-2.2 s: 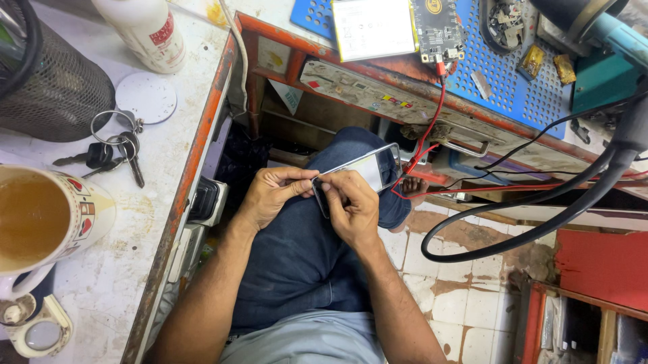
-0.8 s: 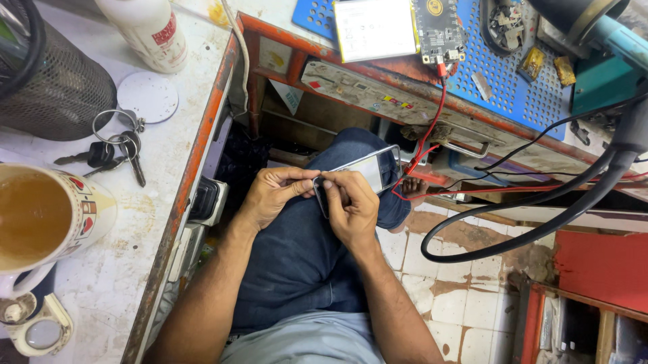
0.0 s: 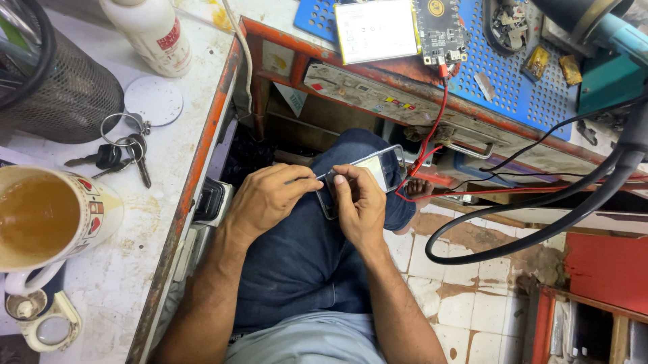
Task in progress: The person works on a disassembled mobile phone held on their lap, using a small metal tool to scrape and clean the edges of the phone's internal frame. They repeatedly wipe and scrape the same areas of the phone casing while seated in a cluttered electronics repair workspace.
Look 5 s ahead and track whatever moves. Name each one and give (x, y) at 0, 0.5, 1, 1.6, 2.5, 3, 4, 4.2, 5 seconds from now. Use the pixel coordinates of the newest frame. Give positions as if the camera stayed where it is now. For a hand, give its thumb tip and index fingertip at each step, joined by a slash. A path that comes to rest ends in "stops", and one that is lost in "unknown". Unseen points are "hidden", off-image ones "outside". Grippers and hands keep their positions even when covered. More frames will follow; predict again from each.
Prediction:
phone frame casing: (361, 181) (361, 181) (359, 181) (359, 182) (351, 201) (350, 199) stops
left hand: (312, 187)/(320, 179) (314, 187)/(315, 185) (302, 180)/(306, 182) (301, 175)/(286, 148) (329, 225)/(329, 159) (329, 222)/(333, 162) (330, 217)/(337, 159) (330, 207)/(333, 160) (328, 174)/(328, 162)

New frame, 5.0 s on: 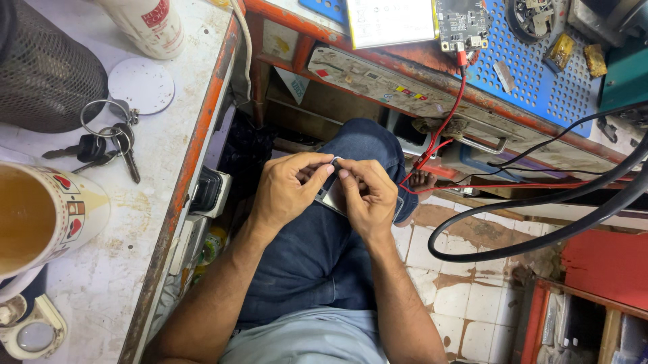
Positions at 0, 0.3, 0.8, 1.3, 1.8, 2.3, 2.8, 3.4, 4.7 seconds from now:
small metal scraping blade: (338, 167) (339, 167) hidden hidden hidden hidden (335, 174) (334, 173) (327, 176)
left hand: (331, 167)/(330, 153) (332, 170)/(329, 162) (331, 169)/(323, 165) (322, 167)/(318, 167) (279, 141)/(278, 153) (326, 214)/(328, 161) (326, 208)/(331, 160) stops
right hand: (342, 171)/(341, 160) (345, 172)/(342, 164) (354, 165)/(352, 156) (351, 166)/(350, 157) (350, 167)/(347, 158) (342, 174)/(343, 164) (340, 176)/(339, 169) (340, 174)/(341, 168) (334, 179)/(334, 172)

